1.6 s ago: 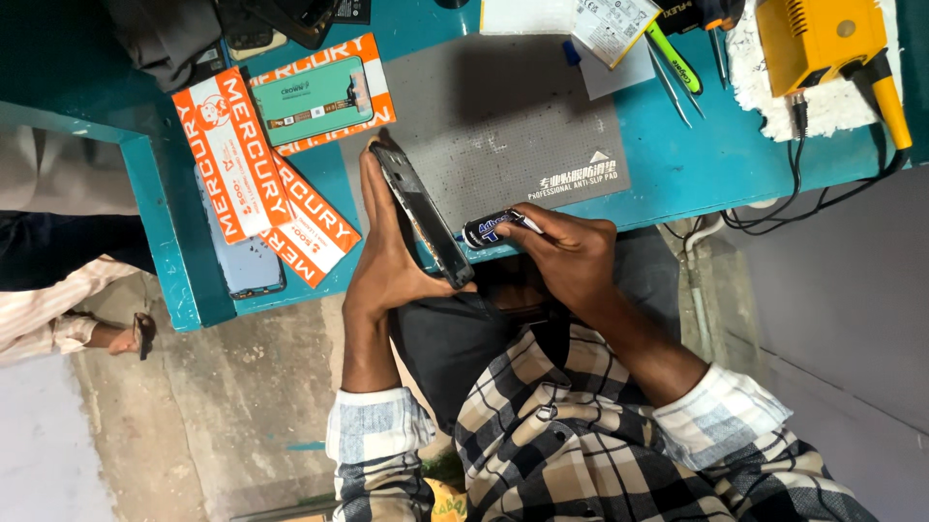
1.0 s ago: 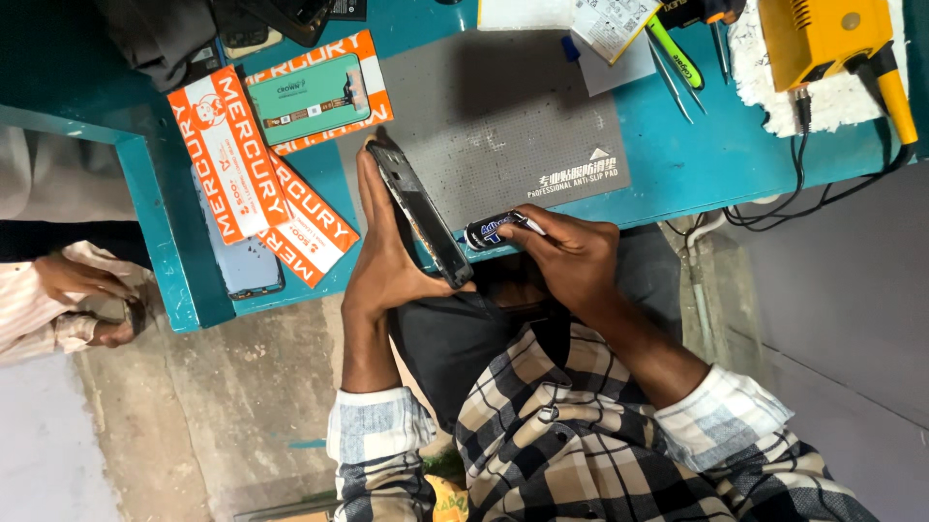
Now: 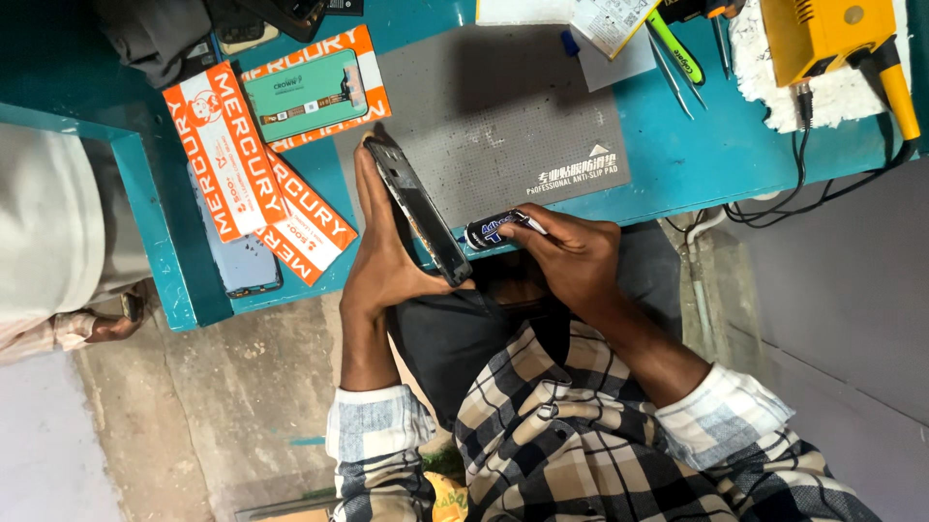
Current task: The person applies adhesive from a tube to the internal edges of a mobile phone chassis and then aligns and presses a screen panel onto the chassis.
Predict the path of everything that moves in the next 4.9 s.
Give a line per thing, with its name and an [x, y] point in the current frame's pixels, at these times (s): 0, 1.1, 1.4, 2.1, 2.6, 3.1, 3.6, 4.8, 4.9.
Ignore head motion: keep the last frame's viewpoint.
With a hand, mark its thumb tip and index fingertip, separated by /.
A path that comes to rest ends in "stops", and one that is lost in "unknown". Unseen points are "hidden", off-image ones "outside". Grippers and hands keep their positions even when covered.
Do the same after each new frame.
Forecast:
adhesive tube with blue nozzle: [498, 229] [501, 234] [502, 235] [504, 238] [506, 242] [508, 246] [511, 251] stops
right hand: [506, 227]/[514, 203] [508, 231]/[516, 209] [510, 231]/[516, 210] [511, 235]/[518, 211] [514, 238]/[522, 216] [516, 243]/[524, 221] stops

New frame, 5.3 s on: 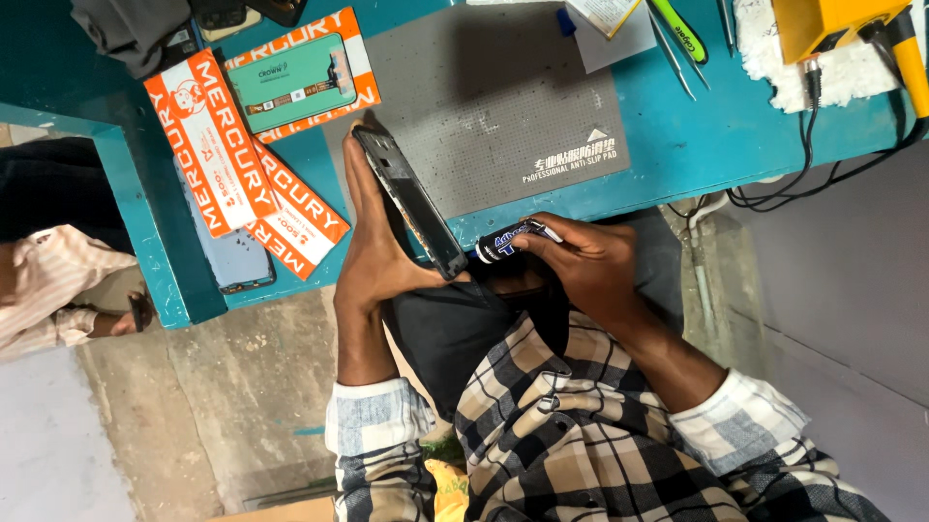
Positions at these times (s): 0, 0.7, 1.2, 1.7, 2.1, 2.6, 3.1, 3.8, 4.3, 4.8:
phone chassis: [408, 203] [408, 202] [409, 201] [407, 205] [383, 219] [397, 252] [392, 296] [383, 321] [395, 306] [360, 246]
adhesive tube with blue nozzle: [511, 242] [512, 242] [513, 243] [528, 227] [565, 230] [538, 294] [541, 340] [545, 362] [543, 332] [549, 161]
left hand: [471, 278]/[347, 142] [469, 281]/[346, 142] [470, 281]/[347, 140] [470, 277]/[344, 143] [480, 270]/[289, 207] [468, 246]/[289, 266] [402, 344]/[270, 298] [358, 411]/[235, 344] [362, 394]/[334, 242] [394, 297]/[311, 205]
right hand: [519, 238]/[524, 214] [519, 240]/[526, 214] [519, 241]/[527, 217] [540, 224]/[539, 212] [583, 218]/[562, 213] [553, 275]/[538, 263] [553, 325]/[543, 296] [550, 337]/[550, 317] [547, 311]/[544, 293] [555, 155]/[552, 151]

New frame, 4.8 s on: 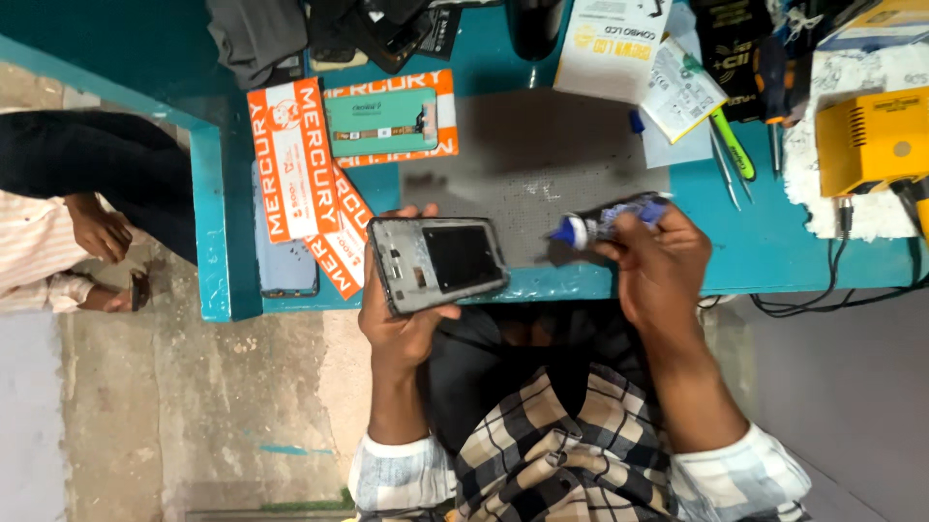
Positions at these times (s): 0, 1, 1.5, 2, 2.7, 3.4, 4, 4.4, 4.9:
phone chassis: [437, 262] [445, 242] [452, 242] [453, 243] [453, 243] stops
adhesive tube with blue nozzle: [613, 220] [526, 194] stops
left hand: [461, 315]/[397, 217] [474, 288]/[432, 214] [485, 283]/[444, 213] [488, 282]/[450, 215] [487, 284]/[446, 215] [492, 280]/[450, 210] [493, 276]/[448, 204] stops
right hand: [620, 216]/[616, 212] [531, 194]/[543, 174] stops

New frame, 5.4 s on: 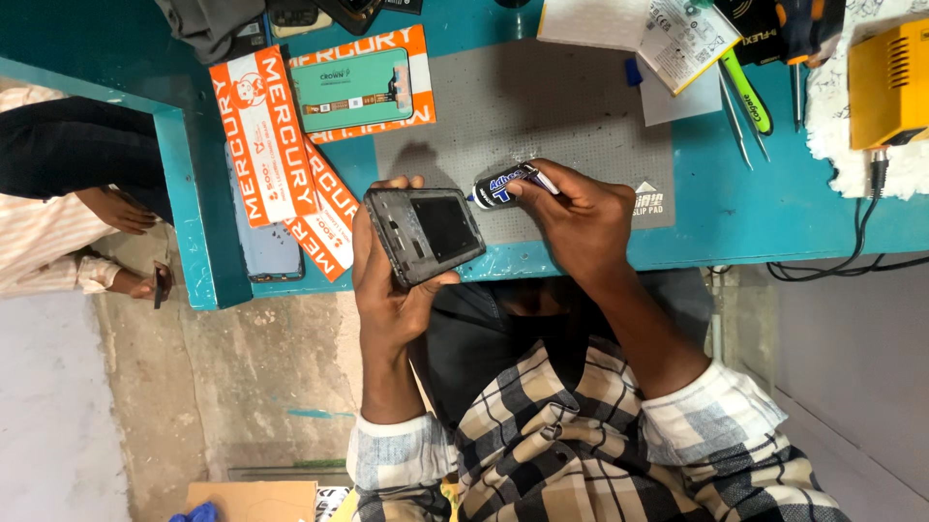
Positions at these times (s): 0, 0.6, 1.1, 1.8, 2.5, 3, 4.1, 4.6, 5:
phone chassis: [424, 235] [422, 234] [423, 234] [423, 235] [422, 237] [421, 237] [343, 265] [324, 287] [326, 284]
adhesive tube with blue nozzle: [505, 187] [506, 188] [507, 190] [503, 183] [497, 180] [496, 180] [572, 130] [576, 138] [580, 134]
left hand: [464, 278]/[411, 196] [462, 276]/[408, 195] [463, 276]/[410, 195] [462, 279]/[408, 196] [464, 282]/[413, 199] [462, 281]/[409, 197] [326, 318]/[269, 220] [302, 356]/[243, 233] [312, 383]/[244, 251]
right hand: [512, 185]/[525, 159] [511, 188]/[524, 162] [511, 188]/[525, 162] [509, 182]/[522, 154] [505, 182]/[518, 154] [506, 178]/[519, 151] [577, 124]/[595, 123] [581, 130]/[589, 116] [587, 131]/[592, 125]

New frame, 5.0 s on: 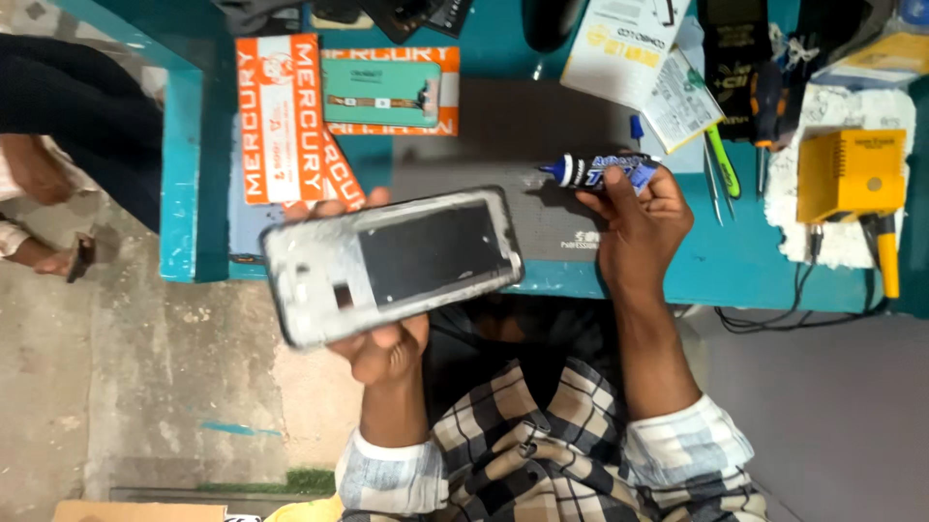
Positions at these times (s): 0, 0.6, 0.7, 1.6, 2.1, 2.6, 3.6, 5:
phone chassis: [392, 265] [435, 300] [434, 288] [455, 239] [473, 229] [474, 231] stops
adhesive tube with blue nozzle: [605, 171] [611, 178] [608, 194] [556, 254] stops
left hand: [374, 358]/[308, 224] [490, 372]/[369, 297] [408, 318]/[383, 266] [493, 276]/[420, 196] [504, 275]/[448, 188] [505, 279]/[453, 191] stops
right hand: [614, 169]/[616, 165] [619, 177]/[621, 172] [616, 192]/[618, 182] [565, 251]/[577, 234] [559, 251]/[567, 235] stops

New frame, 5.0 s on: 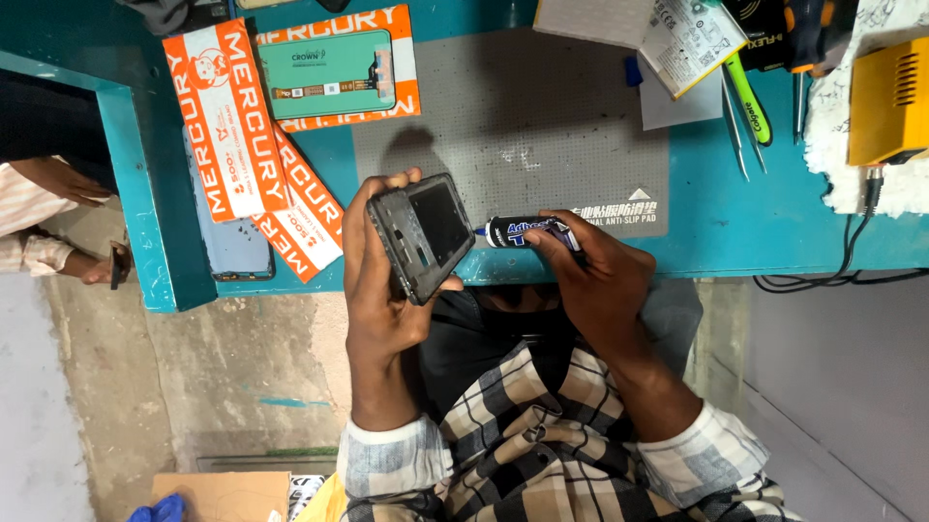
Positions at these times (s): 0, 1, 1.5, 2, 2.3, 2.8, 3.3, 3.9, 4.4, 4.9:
phone chassis: [421, 236] [420, 236] [419, 236] [418, 235] [417, 235] [418, 236] [418, 236] [418, 234] [387, 234] [331, 260]
adhesive tube with blue nozzle: [528, 232] [529, 237] [529, 232] [529, 232] [528, 232] [526, 230] [529, 232] [532, 237] [592, 218] [565, 141]
left hand: [472, 277]/[380, 199] [471, 278]/[381, 198] [469, 278]/[381, 189] [470, 278]/[386, 193] [470, 278]/[381, 195] [470, 279]/[382, 192] [470, 277]/[386, 191] [468, 275]/[390, 187] [426, 289]/[329, 197] [325, 317]/[247, 230]
right hand: [532, 233]/[544, 211] [534, 240]/[544, 215] [535, 233]/[548, 210] [534, 233]/[544, 210] [534, 234]/[544, 211] [531, 234]/[544, 208] [535, 235]/[546, 210] [536, 237]/[547, 214] [600, 215]/[605, 207] [570, 140]/[592, 113]

